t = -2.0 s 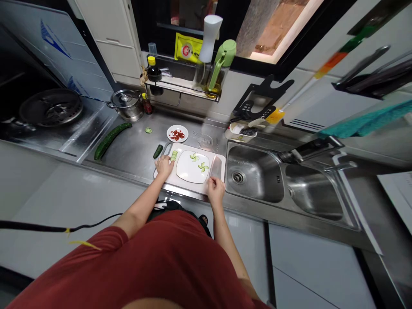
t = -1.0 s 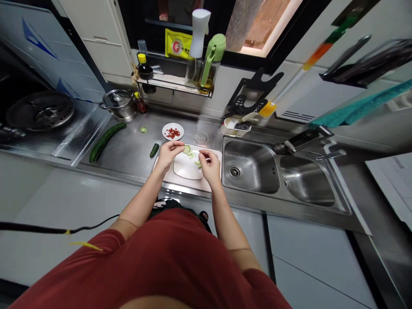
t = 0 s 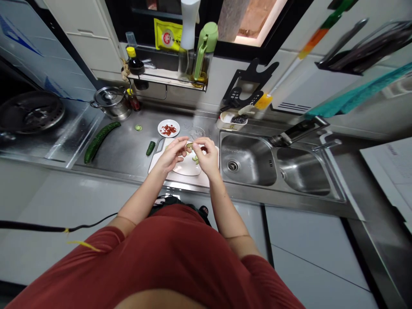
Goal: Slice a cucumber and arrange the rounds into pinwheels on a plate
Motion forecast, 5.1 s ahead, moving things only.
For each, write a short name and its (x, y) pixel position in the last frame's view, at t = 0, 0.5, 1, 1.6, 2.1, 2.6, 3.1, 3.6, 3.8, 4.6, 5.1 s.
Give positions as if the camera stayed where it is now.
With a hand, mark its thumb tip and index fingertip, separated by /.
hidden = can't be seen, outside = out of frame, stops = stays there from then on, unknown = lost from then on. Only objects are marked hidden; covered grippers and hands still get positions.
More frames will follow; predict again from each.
thin cucumber slice: (189, 147) (189, 144) (189, 145) (190, 149) (186, 164) (185, 166) stops
left hand: (188, 141)/(189, 139) (190, 147)/(187, 134) (191, 149)/(186, 135) (190, 151)/(190, 141) (184, 165)/(187, 160) (182, 166)/(184, 164) (183, 166)/(184, 164) (183, 166)/(185, 164) (183, 166)/(185, 164) (175, 157)/(175, 155) (168, 154)/(165, 151)
right hand: (195, 143)/(193, 146) (194, 147)/(193, 150) (193, 148)/(192, 154) (192, 151)/(192, 155) (188, 166)/(187, 168) (187, 168)/(187, 170) (186, 170)/(184, 170) (185, 170)/(185, 170) (185, 170)/(185, 170) (188, 169)/(188, 162) (195, 170)/(193, 165)

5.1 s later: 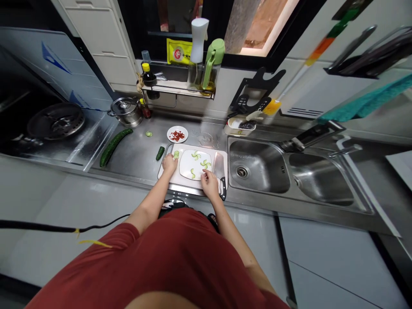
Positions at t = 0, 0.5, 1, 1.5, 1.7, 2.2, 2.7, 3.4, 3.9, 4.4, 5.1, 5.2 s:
thin cucumber slice: (176, 156) (177, 156) (191, 155) (192, 156) (192, 159) (191, 156) (192, 154) (193, 166) (192, 171) stops
left hand: (177, 159)/(174, 156) (177, 156)/(177, 154) (190, 155)/(189, 152) (191, 151)/(192, 155) (193, 153)/(194, 155) (192, 156)/(192, 152) (192, 157)/(192, 151) (191, 167)/(190, 164) (191, 173)/(191, 172) stops
right hand: (203, 175)/(202, 170) (203, 172)/(201, 168) (197, 157)/(196, 153) (195, 154)/(194, 156) (194, 156)/(193, 156) (193, 157)/(192, 158) (195, 156)/(194, 158) (195, 166)/(194, 166) (195, 171)/(193, 171) stops

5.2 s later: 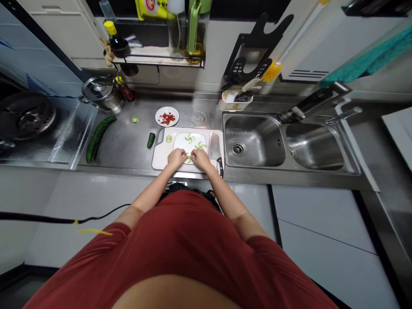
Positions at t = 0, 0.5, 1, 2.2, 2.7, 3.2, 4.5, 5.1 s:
thin cucumber slice: (169, 139) (169, 139) (169, 139) (169, 139) (169, 139) (169, 139) (168, 139) (187, 136)
left hand: (187, 156)/(185, 156) (188, 157)/(185, 155) (187, 155)/(185, 155) (187, 156)/(185, 157) (187, 156)/(186, 157) (184, 153)/(183, 153) (170, 142)/(169, 140) (186, 135)/(184, 133)
right hand: (191, 156)/(192, 156) (192, 157)/(192, 156) (194, 155)/(193, 155) (192, 156)/(192, 157) (192, 156)/(191, 156) (195, 154)/(193, 153) (200, 157)/(197, 156) (197, 140)/(194, 139)

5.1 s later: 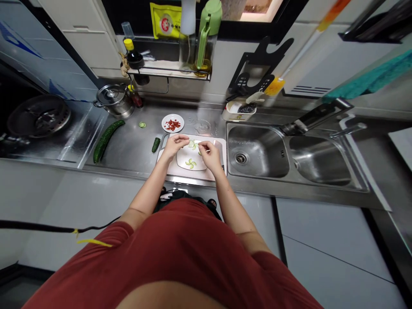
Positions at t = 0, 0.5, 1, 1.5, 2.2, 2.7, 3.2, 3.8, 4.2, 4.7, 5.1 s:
thin cucumber slice: (191, 142) (194, 144) (193, 145) (193, 143) (192, 142) (190, 144) (186, 148) (184, 149) stops
left hand: (191, 141)/(188, 139) (195, 144)/(192, 141) (193, 141)/(193, 142) (192, 146)/(190, 137) (192, 145)/(189, 135) (189, 146)/(187, 137) (185, 150)/(186, 144) (181, 149)/(184, 146) stops
right hand: (201, 146)/(198, 146) (196, 144)/(196, 146) (197, 144)/(197, 146) (194, 147)/(195, 148) (192, 147)/(193, 150) (191, 148)/(190, 150) (187, 153)/(186, 155) (186, 152)/(186, 154) (185, 153)/(185, 152) stops

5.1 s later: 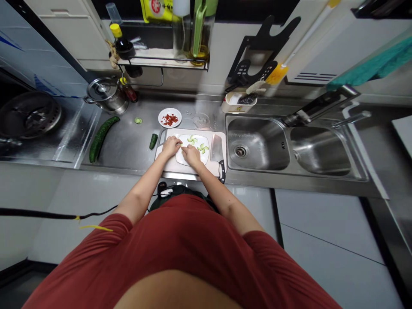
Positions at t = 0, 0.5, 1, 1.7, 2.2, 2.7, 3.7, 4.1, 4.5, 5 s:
thin cucumber slice: hidden hidden hidden hidden hidden (171, 139) (171, 139) (174, 137) (186, 136) (186, 137)
left hand: (180, 145)/(182, 144) (180, 145)/(183, 144) (180, 144)/(182, 143) (180, 146)/(182, 145) (173, 141)/(175, 138) (169, 141)/(168, 137) (169, 141)/(170, 137) (174, 139)/(173, 135) (186, 138)/(182, 131) (187, 137)/(183, 130)
right hand: (184, 151)/(182, 149) (183, 151)/(182, 150) (185, 151)/(183, 149) (184, 151)/(182, 149) (188, 146)/(185, 143) (209, 154)/(207, 152) (209, 158)/(206, 156) (206, 152)/(203, 150) (195, 136)/(194, 132) (188, 134)/(189, 137)

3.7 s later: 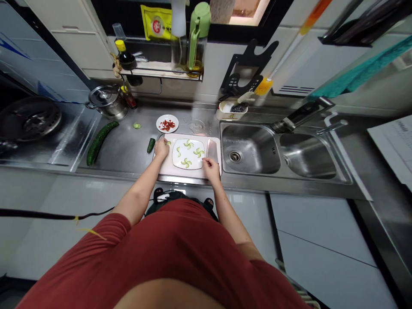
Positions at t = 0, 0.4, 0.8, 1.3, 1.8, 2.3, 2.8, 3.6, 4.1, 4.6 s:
thin cucumber slice: (168, 143) (171, 142) (183, 139) (183, 139) (184, 138) (183, 137) (182, 137) (183, 137) (180, 146) (179, 150)
left hand: (166, 145)/(167, 142) (171, 143)/(170, 140) (182, 141)/(179, 135) (184, 140)/(180, 133) (179, 131)/(187, 141) (181, 139)/(184, 131) (182, 141)/(180, 129) (184, 141)/(181, 133) (178, 149)/(178, 143) (176, 152)/(177, 149)
right hand: (204, 161)/(202, 160) (201, 155)/(199, 154) (191, 139)/(190, 136) (184, 137)/(186, 140) (185, 134)/(187, 137) (185, 136)/(187, 139) (184, 137)/(187, 139) (185, 137)/(187, 140) (182, 145)/(183, 147) (182, 149)/(181, 150)

